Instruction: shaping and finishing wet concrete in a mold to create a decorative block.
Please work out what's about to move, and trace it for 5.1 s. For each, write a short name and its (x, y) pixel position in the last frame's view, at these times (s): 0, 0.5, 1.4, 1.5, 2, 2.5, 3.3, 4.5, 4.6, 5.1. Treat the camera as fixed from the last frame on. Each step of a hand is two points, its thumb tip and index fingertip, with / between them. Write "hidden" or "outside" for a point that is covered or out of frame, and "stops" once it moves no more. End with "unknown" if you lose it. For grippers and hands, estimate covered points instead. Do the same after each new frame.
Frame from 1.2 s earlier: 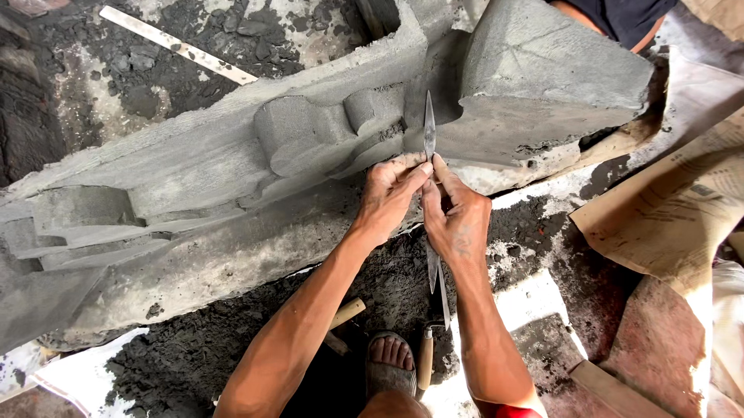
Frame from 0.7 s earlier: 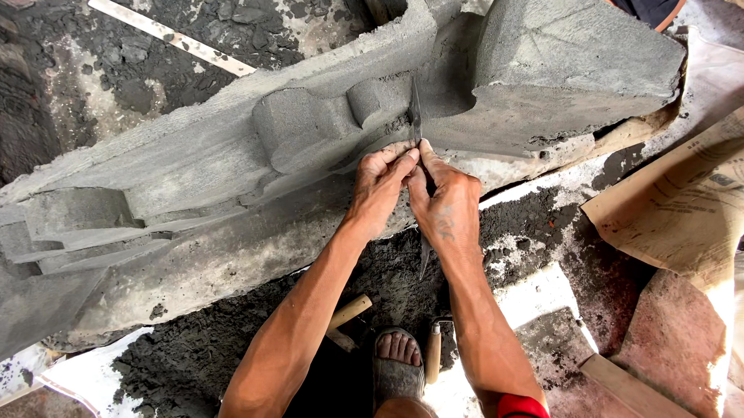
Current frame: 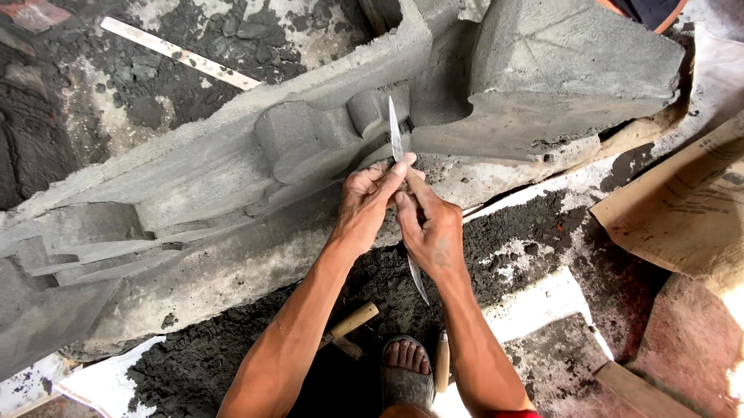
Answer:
double-ended metal sculpting knife: (405, 197) (405, 186) (406, 236) (425, 291) (454, 267) (477, 39) outside outside outside outside
left hand: (409, 162)/(418, 160) (403, 153)/(409, 144) (411, 163)/(413, 179) (397, 185)/(404, 203) (402, 238)/(404, 243) (346, 226)/(352, 230) (350, 233)/(337, 253) (346, 232)/(327, 256) stops
right hand: (403, 198)/(406, 167) (402, 183)/(401, 152) (411, 240)/(418, 209) (419, 291)/(419, 264) (495, 320)/(446, 275) (482, 3)/(486, 78) outside/(417, 27) outside/(437, 22) outside/(437, 23) outside/(448, 18)

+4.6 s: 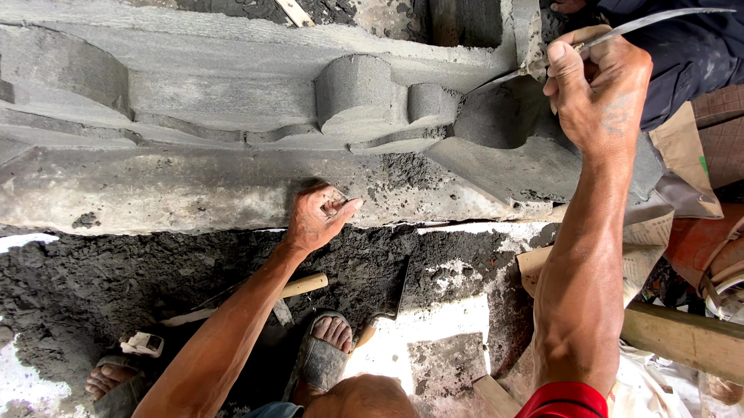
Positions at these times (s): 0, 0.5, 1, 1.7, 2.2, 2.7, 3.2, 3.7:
double-ended metal sculpting knife: (579, 49) (594, 50) (597, 53) (429, 270) (468, 197) (465, 182) (454, 180) (436, 232)
left hand: (361, 202)/(330, 217) (359, 202)/(328, 218) (359, 203)/(325, 217) (439, 227)/(439, 237) (480, 188)/(477, 180) (480, 167)/(473, 159) (467, 165)/(465, 158) (451, 173)/(454, 175)
right hand: (555, 38)/(552, 68) (567, 36)/(565, 70) (578, 32)/(577, 60) (434, 296)/(452, 286) (474, 199)/(481, 181) (470, 182)/(476, 166) (456, 181)/(464, 162) (441, 241)/(443, 222)

